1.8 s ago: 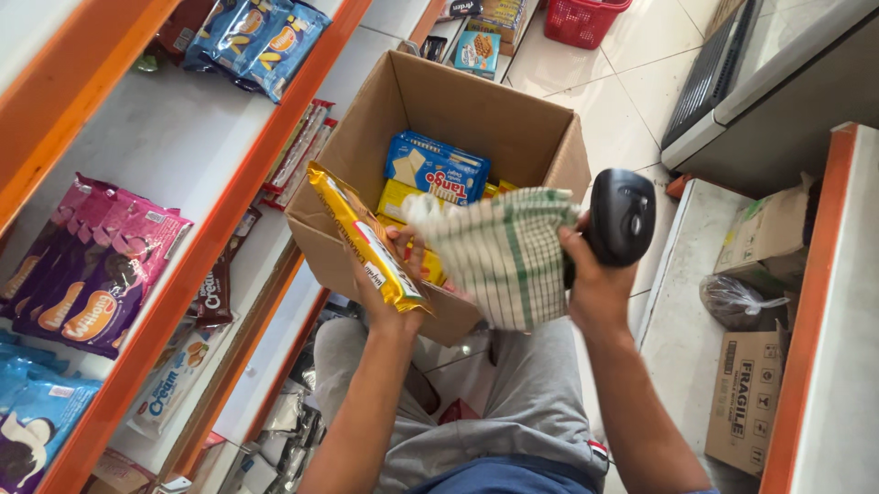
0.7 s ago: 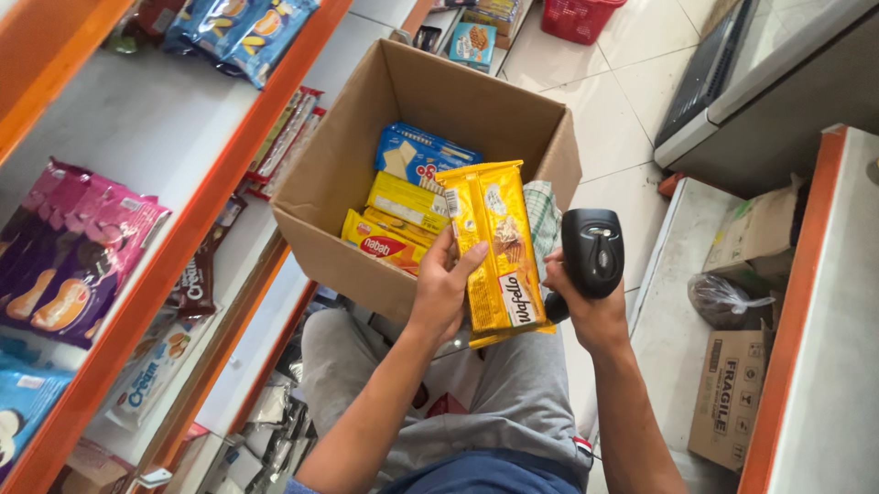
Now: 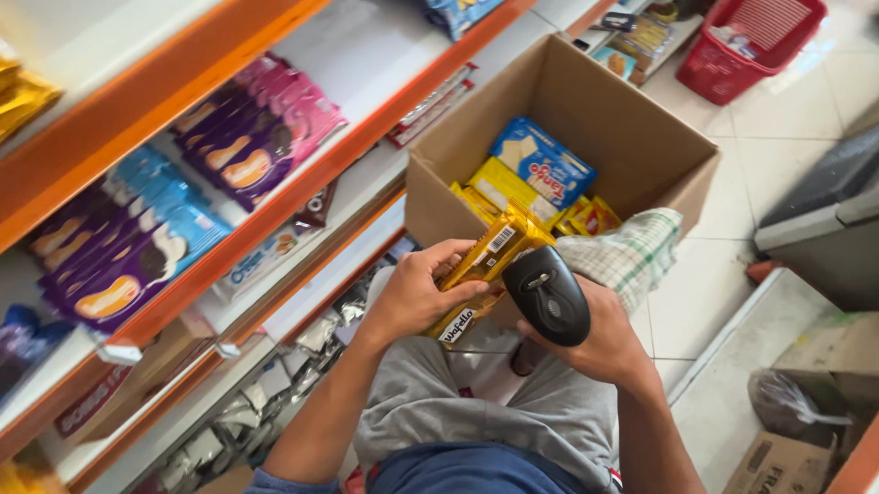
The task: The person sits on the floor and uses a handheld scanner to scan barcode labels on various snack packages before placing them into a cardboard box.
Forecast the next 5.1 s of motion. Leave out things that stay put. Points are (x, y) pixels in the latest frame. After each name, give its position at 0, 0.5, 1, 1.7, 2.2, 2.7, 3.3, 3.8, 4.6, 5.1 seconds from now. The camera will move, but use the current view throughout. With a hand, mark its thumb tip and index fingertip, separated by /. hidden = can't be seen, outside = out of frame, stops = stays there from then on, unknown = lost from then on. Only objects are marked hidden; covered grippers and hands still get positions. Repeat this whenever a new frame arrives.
black handheld barcode scanner: (547, 295) (504, 290) (581, 240) (539, 226) (369, 66) (145, 38) (64, 96) (124, 72) (544, 115) (493, 205)
gold Wafello wafer pack: (483, 272) (452, 276) (468, 254) (416, 204) (169, 71) outside outside outside hidden hidden
left hand: (484, 288)/(481, 247) (457, 292)/(452, 251) (444, 282)/(440, 249) (346, 268)/(347, 269) (85, 237)/outside (63, 257)/outside (74, 262)/outside (92, 251)/outside (510, 202)/(497, 197) (490, 212)/(476, 226)
right hand: (523, 327)/(537, 296) (484, 327)/(495, 291) (550, 265)/(543, 252) (493, 267)/(495, 216) (322, 138)/(312, 69) (85, 151)/(72, 53) (8, 183)/(18, 121) (84, 147)/(109, 111) (529, 158)/(538, 147) (494, 232)/(502, 223)

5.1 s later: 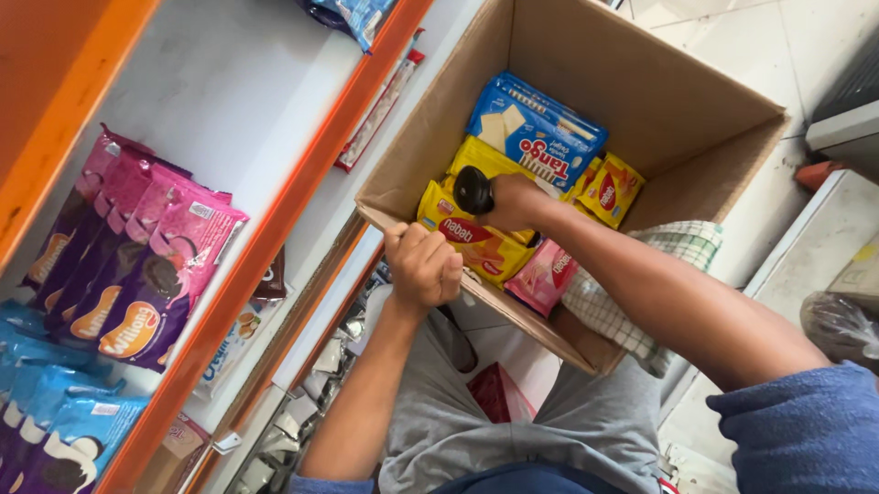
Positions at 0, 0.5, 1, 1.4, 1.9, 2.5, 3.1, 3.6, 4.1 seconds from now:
black handheld barcode scanner: (474, 191) (472, 220) (467, 233) (464, 209) (497, 263) (534, 367) (641, 313) (523, 461) (550, 444)
green and white checked cloth: (646, 291) (646, 291) (646, 291) (646, 291) (646, 291) (646, 291) (595, 310) (539, 377) (560, 370)
yellow Nabati wafer pack: (471, 236) (464, 229) (467, 236) (476, 233) (452, 317) (447, 421) (518, 412) (524, 418) outside
left hand: (460, 251)/(449, 261) (459, 248)/(450, 258) (458, 251)/(448, 260) (454, 247)/(446, 254) (446, 265)/(417, 205) (423, 337)/(466, 297) (459, 313)/(503, 285) (451, 332)/(495, 289) (474, 399)/(496, 315)
right hand: (481, 226)/(489, 209) (484, 249)/(490, 240) (488, 259)/(492, 245) (484, 238)/(492, 223) (516, 318)/(506, 245) (509, 402)/(530, 363) (629, 343)/(655, 314) (522, 463)/(531, 433) (535, 439)/(556, 423)

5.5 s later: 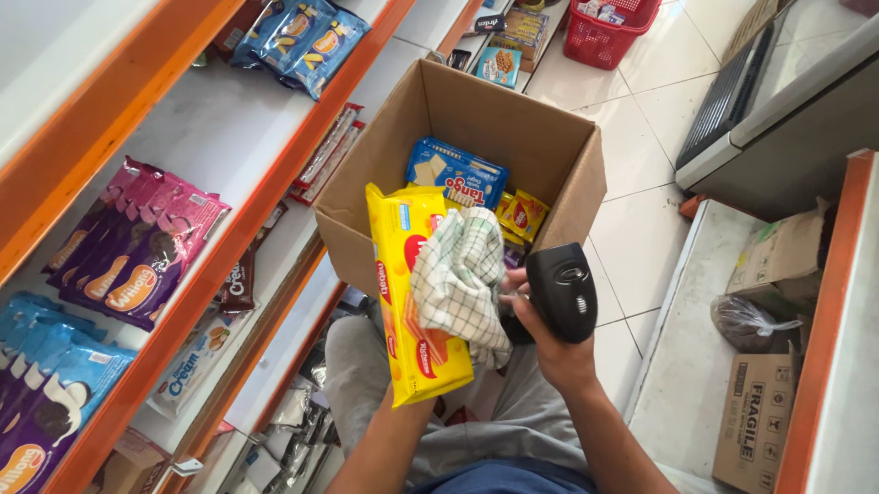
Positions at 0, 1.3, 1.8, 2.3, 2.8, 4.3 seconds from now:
black handheld barcode scanner: (560, 291) (555, 275) (597, 270) (480, 324) (504, 302) (156, 137)
green and white checked cloth: (461, 279) (549, 219) (534, 243) stops
yellow Nabati wafer pack: (416, 295) (491, 259) (429, 262) (399, 273) (403, 287) (110, 179)
left hand: (428, 289)/(452, 265) (474, 250)/(486, 237) (421, 282)/(414, 255) (404, 295)/(393, 267) (417, 299)/(408, 281) (19, 369)/outside
right hand: (519, 308)/(519, 292) (541, 284)/(558, 263) (559, 274)/(582, 265) (448, 347)/(463, 341) (467, 326)/(470, 313) (128, 190)/(106, 137)

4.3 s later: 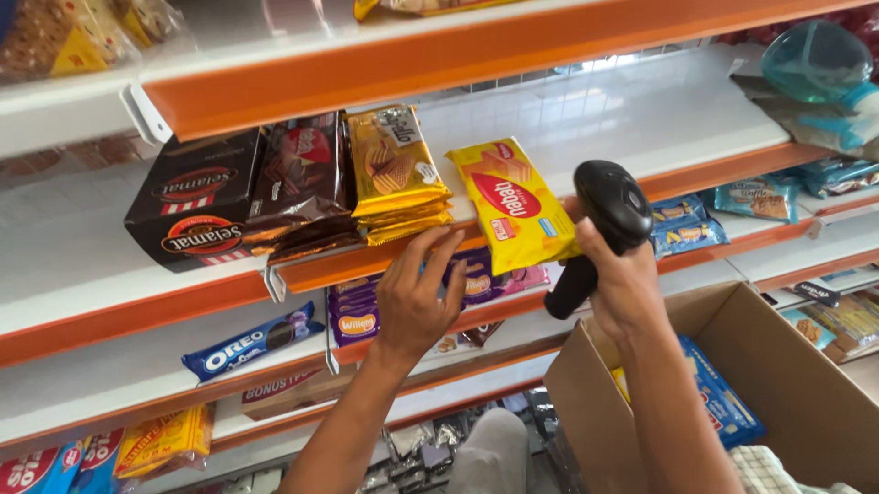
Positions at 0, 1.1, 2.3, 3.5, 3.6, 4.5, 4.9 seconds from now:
black handheld barcode scanner: (610, 213) (538, 206) (731, 362) (686, 436) (687, 435) (768, 371) outside
yellow Nabati wafer pack: (512, 203) (465, 173) (512, 190) stops
yellow Nabati wafer pack: (668, 373) (668, 373) (668, 373) (657, 410) (659, 409) (662, 383) (704, 391)
left hand: (461, 265)/(458, 233) (466, 269)/(458, 232) (670, 372)/(668, 361) (654, 400)/(660, 403) (653, 401)/(661, 403) (693, 382)/(689, 366) (698, 369)/(701, 373)
right hand: (577, 227)/(579, 196) (503, 220)/(513, 216) (710, 372)/(731, 372) (712, 465)/(699, 441) (711, 466)/(701, 445) (737, 383)/(755, 379) (833, 474)/(872, 489)

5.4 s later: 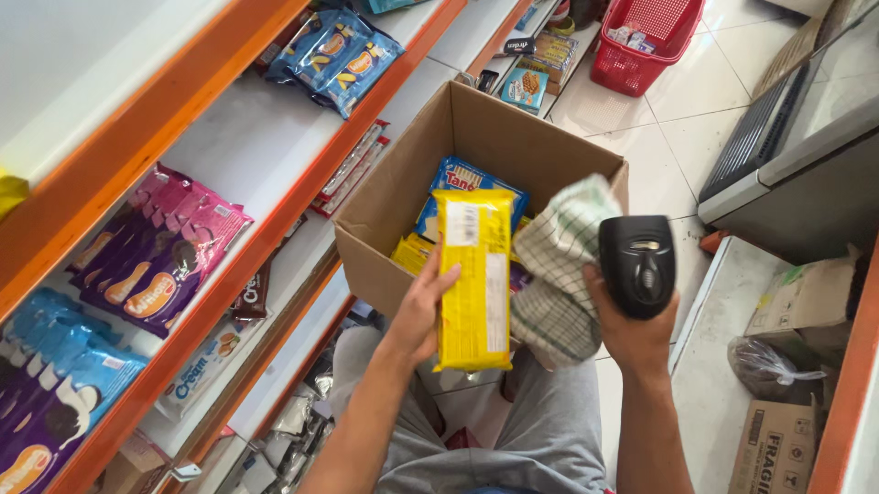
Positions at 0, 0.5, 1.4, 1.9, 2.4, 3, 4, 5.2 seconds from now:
black handheld barcode scanner: (637, 265) (476, 375) (548, 340) (560, 286) (562, 286) (534, 304) (518, 294) (254, 138)
green and white checked cloth: (563, 268) (467, 295) (516, 267) (542, 232) (546, 268) (563, 277) stops
yellow Nabati wafer pack: (474, 280) (442, 240) (482, 328) (438, 292) (475, 285) (456, 320) (393, 307) (74, 184)
left hand: (455, 268)/(456, 233) (396, 276)/(428, 243) (464, 297)/(498, 281) (424, 275)/(459, 255) (457, 295)/(458, 266) (443, 334)/(438, 289) (383, 342)/(368, 305) (104, 327)/(18, 300)
right hand: (581, 277)/(592, 267) (475, 365)/(479, 331) (505, 346)/(521, 307) (556, 298)/(576, 258) (549, 308)/(558, 276) (489, 322)/(501, 308) (477, 322)/(478, 299) (207, 189)/(191, 149)

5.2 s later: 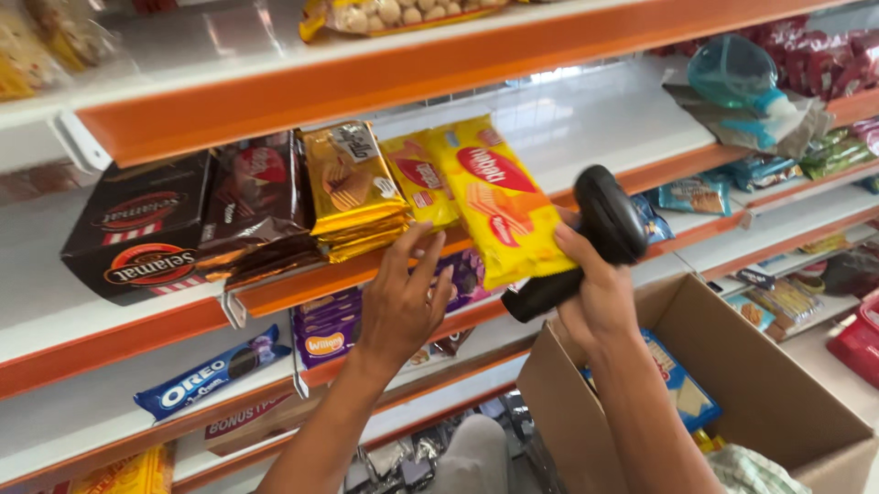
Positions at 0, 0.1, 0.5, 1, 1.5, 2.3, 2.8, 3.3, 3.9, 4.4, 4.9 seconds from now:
black handheld barcode scanner: (604, 222) (576, 202) (538, 195) (578, 236) (680, 314) (548, 396) (563, 387) (677, 335) (706, 395) (715, 450) (713, 449)
yellow Nabati wafer pack: (500, 199) (474, 196) (443, 175) (420, 171) stops
yellow Nabati wafer pack: (607, 380) (607, 380) (607, 380) (607, 380) (607, 380) (558, 418) (575, 407) (628, 335) (570, 353) (578, 378) (577, 378)
left hand: (449, 272)/(440, 236) (448, 274)/(441, 237) (446, 279)/(438, 247) (497, 291)/(500, 278) (598, 355)/(586, 358) (586, 362)/(566, 372) (585, 363)/(566, 374) (593, 359)/(571, 321) (581, 388)/(583, 368) (594, 406)/(594, 386) (593, 405)/(599, 383)
right hand: (562, 234)/(559, 211) (538, 212)/(535, 193) (491, 217)/(503, 195) (534, 250)/(543, 225) (657, 335)/(667, 329) (553, 420)/(559, 420) (575, 410)/(584, 413) (667, 373)/(647, 343) (651, 404)/(671, 391) (646, 443)/(675, 407) (650, 439)/(672, 420)

